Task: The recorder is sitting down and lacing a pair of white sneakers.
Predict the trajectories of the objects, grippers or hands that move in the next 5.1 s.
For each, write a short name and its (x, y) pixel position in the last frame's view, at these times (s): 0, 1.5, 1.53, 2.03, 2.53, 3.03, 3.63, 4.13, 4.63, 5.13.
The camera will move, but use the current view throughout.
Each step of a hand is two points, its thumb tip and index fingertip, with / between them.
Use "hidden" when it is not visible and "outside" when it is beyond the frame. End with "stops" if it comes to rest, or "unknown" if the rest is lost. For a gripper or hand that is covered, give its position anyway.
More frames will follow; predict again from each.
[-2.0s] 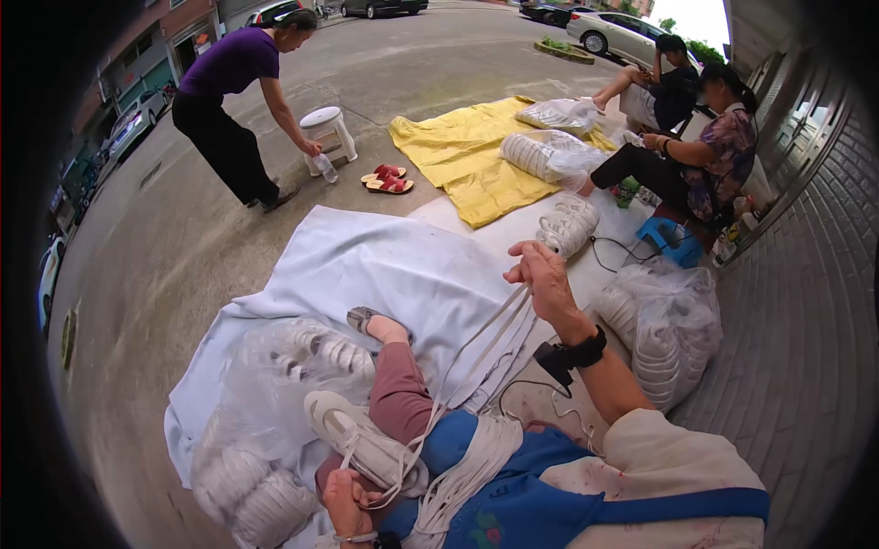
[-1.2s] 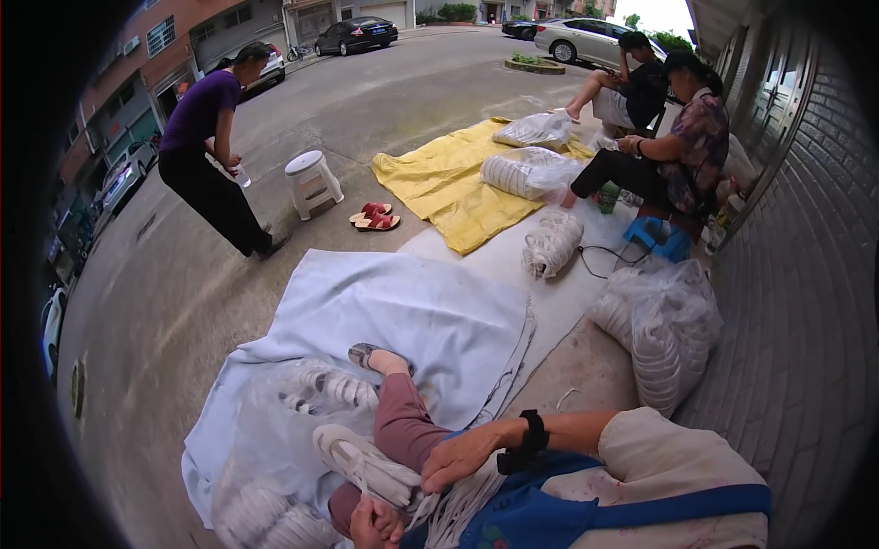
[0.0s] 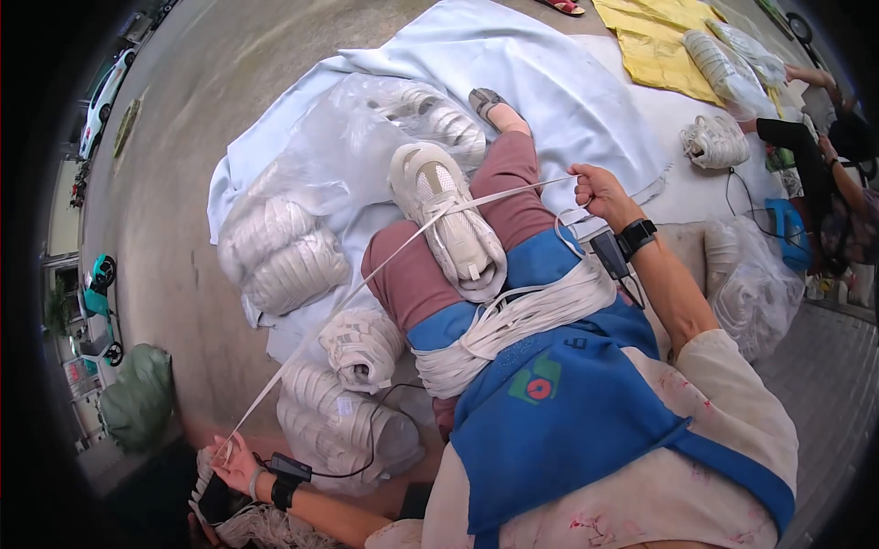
white sneaker: (446, 220) (464, 197) (461, 199) (451, 213) (452, 208) (451, 212) (444, 222) (447, 212) stops
white flat shoelace: (445, 211) (477, 196) (473, 196) (458, 205) (464, 204) (462, 202) (450, 217) (446, 207) stops
left hand: (210, 463)/(209, 458) (400, 216)/(404, 212) (415, 210)/(416, 207) (410, 221)/(407, 221) (417, 232)/(415, 237) (407, 222)/(404, 225) (408, 228)/(411, 236) (420, 217)/(424, 223) (421, 214)/(419, 219) (423, 214)/(416, 218)
right hand: (572, 165)/(570, 170) (579, 182)/(588, 189) (588, 181)/(597, 187) (606, 164)/(600, 162) (517, 275)/(517, 265) (534, 231)/(533, 226) (503, 258)/(504, 251) (478, 227)/(473, 222) (490, 204)/(487, 201) (480, 197)/(480, 199)

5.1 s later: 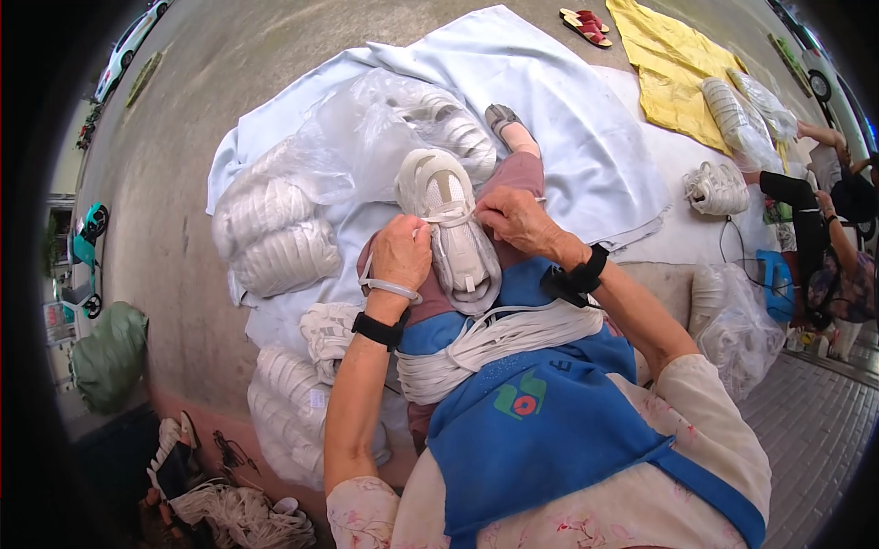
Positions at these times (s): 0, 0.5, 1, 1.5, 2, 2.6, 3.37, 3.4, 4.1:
left hand: (425, 225)/(418, 227) (422, 230)/(423, 230) (428, 227)/(427, 228) (444, 248)/(430, 225) (433, 244)/(422, 224) (430, 246)/(426, 234) (423, 240)/(420, 235) (423, 240)/(422, 234) (427, 232)/(418, 224)
right hand: (484, 217)/(483, 219) (483, 211)/(483, 217) (493, 212)/(493, 218) (484, 216)/(484, 217) (479, 213)/(477, 213) (468, 225)/(473, 227) (454, 238)/(465, 221) (455, 239)/(466, 223) (483, 228)/(475, 214)

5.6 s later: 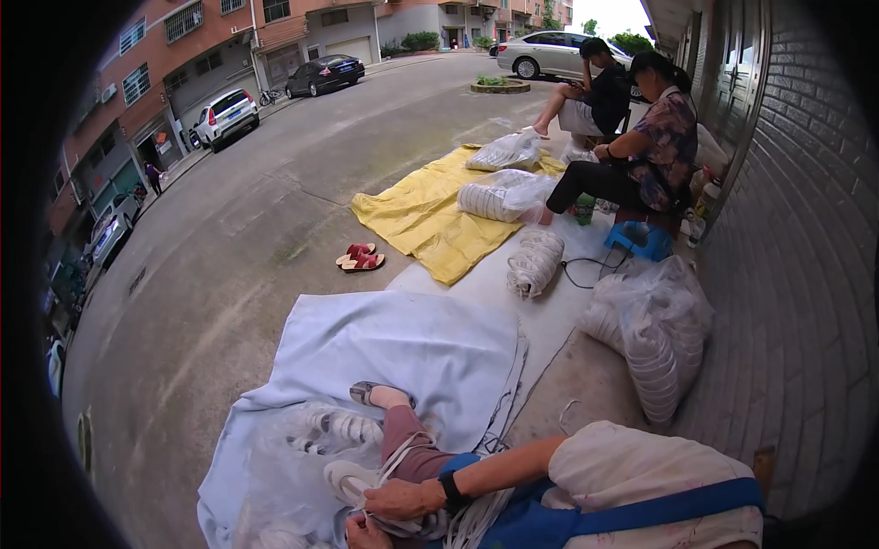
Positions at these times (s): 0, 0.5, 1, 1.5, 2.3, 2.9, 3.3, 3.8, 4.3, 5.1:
white flat shoelace: (380, 480) (379, 483) (377, 487) (375, 494) (404, 516) (402, 518) (397, 514) (394, 510) (383, 500) (391, 513)
left hand: (369, 515)/(367, 517) (368, 516)/(363, 520) (374, 516)/(377, 519) (415, 521)/(429, 523) (395, 505)/(415, 496) (409, 516)/(426, 517) (414, 524)/(438, 533) (383, 516)/(387, 519) (370, 513)/(367, 510) (372, 517)/(369, 521)
right hand: (381, 514)/(374, 509) (376, 522)/(375, 515) outside (414, 503)/(428, 518) (472, 548)/outside (391, 489)/(386, 485) (394, 476)/(406, 474) (404, 512)/(416, 514) (403, 514)/(410, 516) (407, 504)/(417, 511)

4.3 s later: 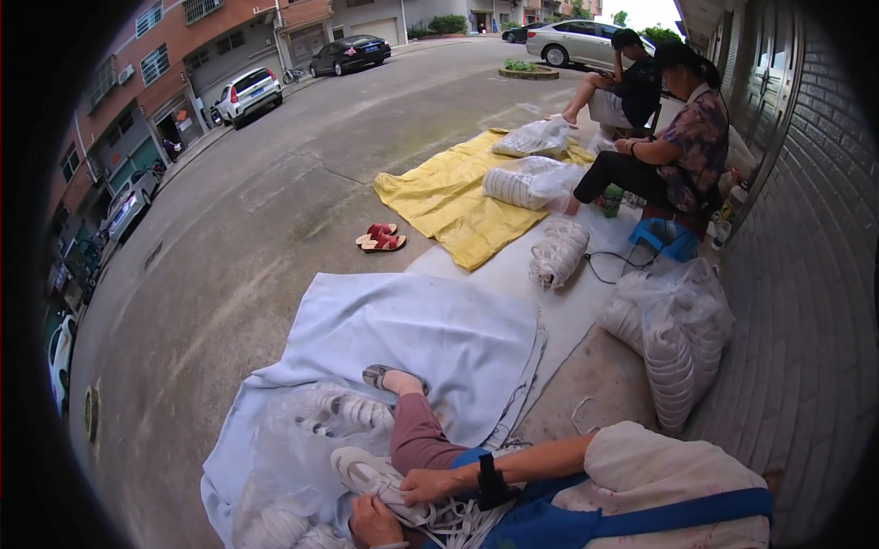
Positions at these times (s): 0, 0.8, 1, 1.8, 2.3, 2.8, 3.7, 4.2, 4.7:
white flat shoelace: (390, 489) (396, 502) (396, 496) (416, 514) (395, 500) (397, 502) (402, 507) (395, 488) (398, 490)
left hand: (375, 500)/(373, 497) (377, 504)/(374, 508) (376, 494)/(377, 493) (398, 508)/(404, 515) (398, 514)/(407, 522) (398, 511)/(409, 517) (396, 529)/(416, 536) outside unknown
right hand: (409, 504)/(415, 506) (414, 495)/(424, 503) (428, 504)/(435, 506) (395, 485)/(391, 481) (392, 485)/(394, 478) (401, 493)/(396, 485) (396, 484)/(402, 491) (416, 441)/(429, 443) (445, 426)/(442, 426)

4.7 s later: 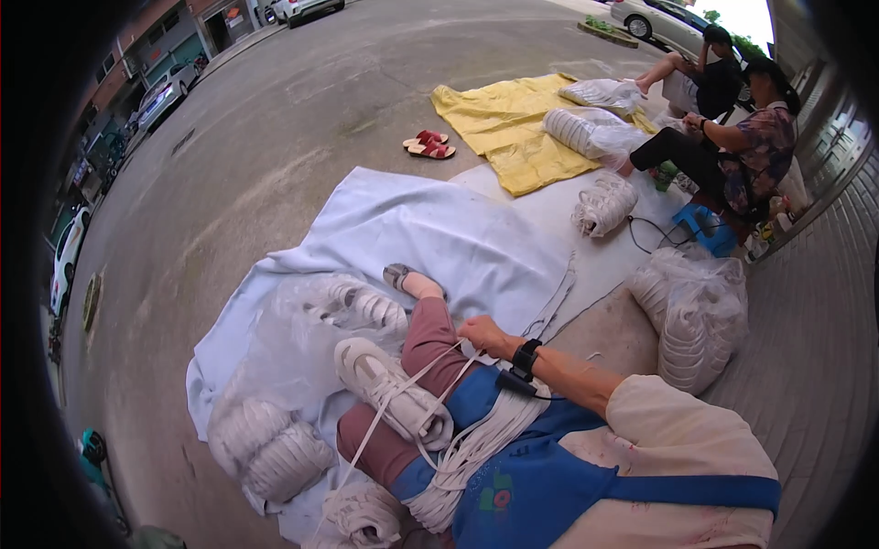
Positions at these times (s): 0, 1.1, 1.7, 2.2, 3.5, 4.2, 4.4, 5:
left hand: outside (366, 412)/(365, 411) (376, 417)/(376, 418) (369, 409)/(370, 412) (374, 399)/(374, 403) (395, 418)/(372, 408) (388, 420)/(374, 407) (381, 413)/(381, 408)
right hand: (458, 336)/(455, 337) (461, 372)/(459, 370) (417, 360)/(421, 358) (447, 401)/(440, 392) (427, 382)/(433, 379) (414, 380)/(420, 379) (413, 381)/(420, 379) (403, 389)/(407, 382)

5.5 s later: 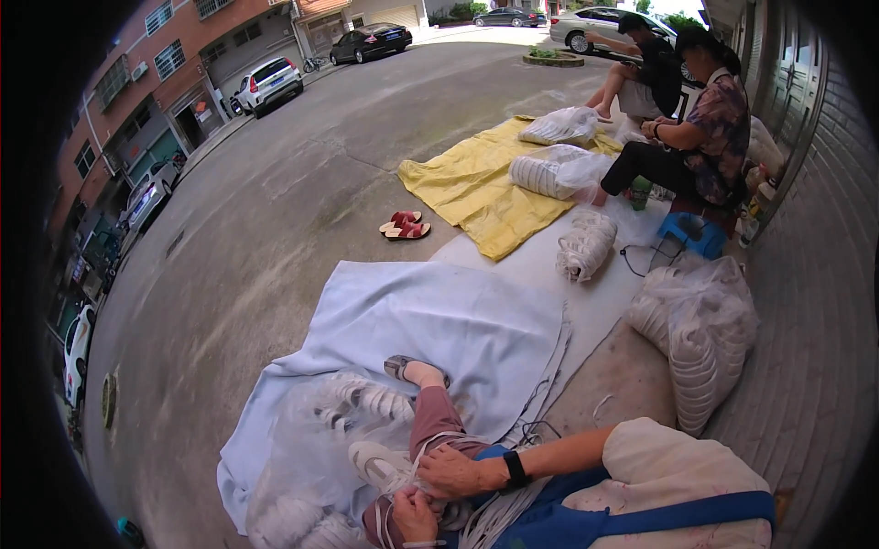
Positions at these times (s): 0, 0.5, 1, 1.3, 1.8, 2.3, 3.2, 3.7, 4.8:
white sneaker: (391, 475) (394, 475) (398, 475) (399, 480) (401, 482) (400, 492) (409, 484) stops
white flat shoelace: (402, 478) (402, 478) (407, 476) (411, 479) (395, 495) (400, 512) (413, 486) stops
left hand: (419, 492)/(418, 493) (414, 488)/(409, 487) (417, 485)/(415, 487) (396, 513)/(402, 513) unknown
right hand: (433, 490)/(425, 473) (426, 492)/(427, 482) (437, 492)/(427, 482) (438, 503)/(427, 492) outside/(382, 548) (419, 498)/(424, 508) (462, 429)/(468, 420) (423, 479)/(421, 474) (443, 479)/(448, 476)

